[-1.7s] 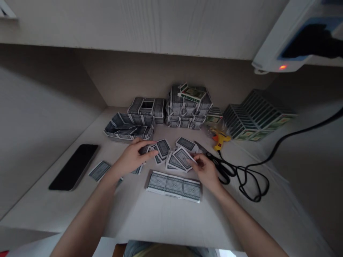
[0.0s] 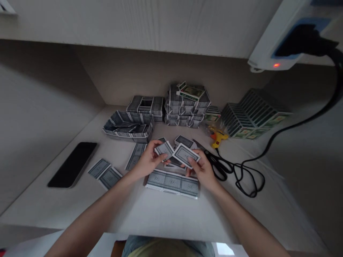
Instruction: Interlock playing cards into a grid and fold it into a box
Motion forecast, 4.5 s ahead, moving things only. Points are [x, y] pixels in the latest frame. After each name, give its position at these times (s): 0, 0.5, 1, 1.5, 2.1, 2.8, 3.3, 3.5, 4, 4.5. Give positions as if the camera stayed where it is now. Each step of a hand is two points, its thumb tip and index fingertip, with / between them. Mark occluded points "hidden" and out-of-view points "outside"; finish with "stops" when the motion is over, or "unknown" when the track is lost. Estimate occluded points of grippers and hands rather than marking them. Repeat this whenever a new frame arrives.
folded playing card, base of interlocked strip: [186, 155] [184, 158] [190, 154] [183, 160] [178, 161] [181, 160] [182, 159] [182, 160] [184, 155] [187, 151]
folded playing card: [165, 150] [168, 155] [168, 150] [167, 155] [169, 158] hidden hidden hidden hidden hidden
folded playing card: [99, 168] [99, 168] [99, 168] [99, 168] [99, 168] [99, 168] [109, 164] [112, 163] [156, 147] [165, 148]
folded playing card: [110, 178] [110, 178] [110, 178] [110, 178] [110, 178] [112, 176] [113, 174] [111, 168] [156, 152] [167, 155]
left hand: [168, 154]/[162, 145] [167, 150]/[167, 155] [165, 149]/[162, 150] [170, 156]/[164, 156] [173, 160]/[167, 160] [157, 153]/[157, 151] [112, 180]/[114, 162] [113, 169]/[114, 158] [159, 151]/[157, 143] [169, 150]/[169, 143]
right hand: [189, 159]/[191, 155] [188, 160]/[189, 157] [193, 157]/[193, 154] [186, 162]/[185, 161] [184, 165]/[183, 164] [187, 162]/[185, 162] [188, 160]/[187, 160] [188, 160]/[187, 161] [189, 158]/[191, 161] [190, 155]/[189, 159]

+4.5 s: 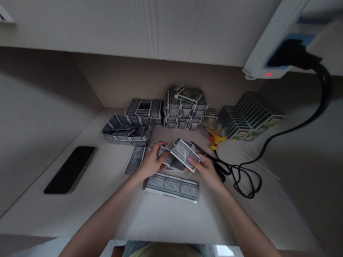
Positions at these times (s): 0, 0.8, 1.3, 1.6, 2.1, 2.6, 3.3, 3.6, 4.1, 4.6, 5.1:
folded playing card, base of interlocked strip: [185, 154] [173, 158] [176, 159] [167, 149] [165, 147] [167, 150] [165, 148] [168, 150] [166, 148] [173, 154] [173, 154]
folded playing card: [164, 152] hidden hidden [185, 151] [184, 152] [183, 155] [183, 153] [185, 155] [185, 153] [189, 158] [187, 158]
folded playing card: [166, 159] [163, 167] [167, 170] [161, 159] [157, 158] [159, 160] [159, 159] [161, 161] [161, 159] [162, 165] [158, 165]
left hand: [168, 154]/[167, 146] [169, 154]/[170, 153] [171, 157]/[171, 157] [163, 149]/[163, 148] [159, 146]/[159, 147] [162, 148]/[162, 150] [161, 147]/[160, 151] [163, 148]/[162, 152] [162, 148]/[162, 151] [165, 153]/[164, 157] [165, 153]/[163, 157]
right hand: [189, 158]/[188, 162] [183, 154]/[181, 162] [179, 161]/[180, 157] [188, 154]/[188, 153] [192, 151]/[190, 153] [190, 152]/[189, 154] [190, 151]/[189, 153] [190, 152]/[189, 152] [190, 151]/[189, 153] [187, 154]/[188, 150] [181, 161]/[182, 150]

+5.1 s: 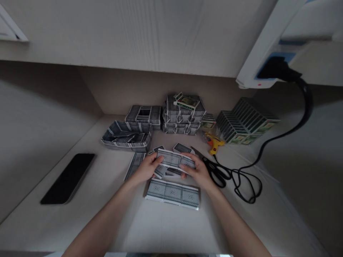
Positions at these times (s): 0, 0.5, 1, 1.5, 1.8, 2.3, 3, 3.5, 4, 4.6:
folded playing card, base of interlocked strip: [174, 159] [176, 161] [177, 162] [178, 163] [178, 165] [178, 166] [178, 168] [171, 153] [165, 149] [165, 149]
folded playing card: [159, 171] [162, 174] [162, 175] [162, 176] [162, 177] [162, 178] [166, 182] [161, 170] [158, 165] [157, 165]
folded playing card: hidden hidden hidden hidden hidden hidden hidden [178, 168] [179, 168] [184, 161]
left hand: [166, 158]/[163, 162] [167, 161]/[166, 164] [168, 162]/[166, 166] [169, 163]/[167, 167] [169, 164]/[166, 168] [170, 164]/[168, 168] [173, 169]/[174, 170] [165, 157]/[164, 162] [160, 153]/[159, 158] [159, 153]/[159, 157]
right hand: [181, 166]/[182, 155] [183, 165]/[184, 158] [185, 165]/[185, 159] [185, 164]/[186, 159] [185, 166]/[184, 161] [188, 161]/[183, 160] [184, 162]/[180, 161] [190, 158]/[188, 156] [179, 168]/[184, 166] [190, 157]/[191, 161]

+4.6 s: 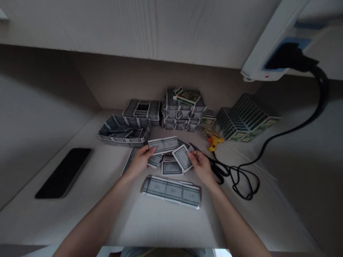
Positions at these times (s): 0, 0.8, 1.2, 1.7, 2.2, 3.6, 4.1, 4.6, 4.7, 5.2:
folded playing card, base of interlocked strip: [163, 145] [165, 150] [164, 151] [162, 152] [167, 156] [171, 161] [171, 160] [169, 152] stops
folded playing card: [155, 161] [152, 162] [154, 162] [154, 164] [155, 165] [159, 171] [160, 171] [157, 165] [157, 165] [159, 167]
folded playing card: [183, 158] [189, 158] [186, 160] [182, 164] [183, 166] [185, 169] hidden hidden hidden hidden
left hand: [157, 149]/[157, 153] [156, 148]/[158, 149] [160, 152]/[160, 149] [161, 153]/[158, 145] [161, 153]/[158, 147] [167, 158]/[164, 152] [168, 158]/[165, 151] [161, 151]/[158, 146] [162, 152]/[158, 146] [164, 154]/[160, 148]
right hand: [188, 154]/[189, 158] [194, 151]/[196, 154] [188, 154]/[188, 153] [183, 159]/[182, 154] [184, 159]/[181, 156] [186, 158]/[181, 157] [186, 158]/[182, 158] [185, 157]/[186, 166] stops

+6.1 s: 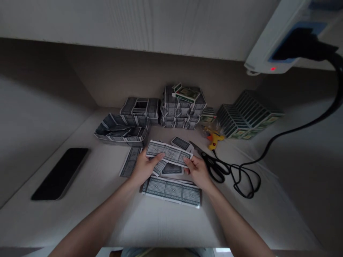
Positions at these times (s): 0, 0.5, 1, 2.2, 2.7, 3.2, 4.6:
folded playing card, base of interlocked strip: [169, 153] [170, 152] [177, 153] [165, 149] [170, 154] [172, 156] [172, 158]
folded playing card: [159, 168] [160, 167] [168, 167] [192, 148] [196, 153] [195, 156] [193, 157]
left hand: [164, 154]/[161, 147] [163, 154]/[162, 148] [166, 155]/[168, 154] [161, 154]/[159, 143] [162, 159]/[162, 148] [160, 160]/[161, 150] [163, 158]/[163, 152]
right hand: [184, 157]/[188, 169] [183, 157]/[185, 165] [173, 167]/[177, 175] [192, 151]/[191, 151] [191, 154]/[197, 142] [189, 157]/[195, 149] [189, 158]/[193, 151]

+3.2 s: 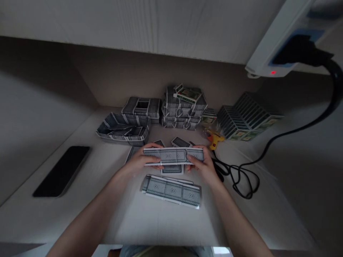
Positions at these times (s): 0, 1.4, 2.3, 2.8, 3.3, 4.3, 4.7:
left hand: [161, 159]/[162, 149] [163, 157]/[164, 151] [166, 159]/[164, 153] [167, 161]/[166, 154] [168, 160]/[167, 153] [168, 157]/[164, 153] [160, 149]/[158, 148]
right hand: [189, 156]/[195, 149] [189, 157]/[193, 151] [184, 160]/[189, 153] [182, 162]/[187, 154] [182, 162]/[188, 153] [181, 159]/[182, 158] [189, 155]/[191, 145]

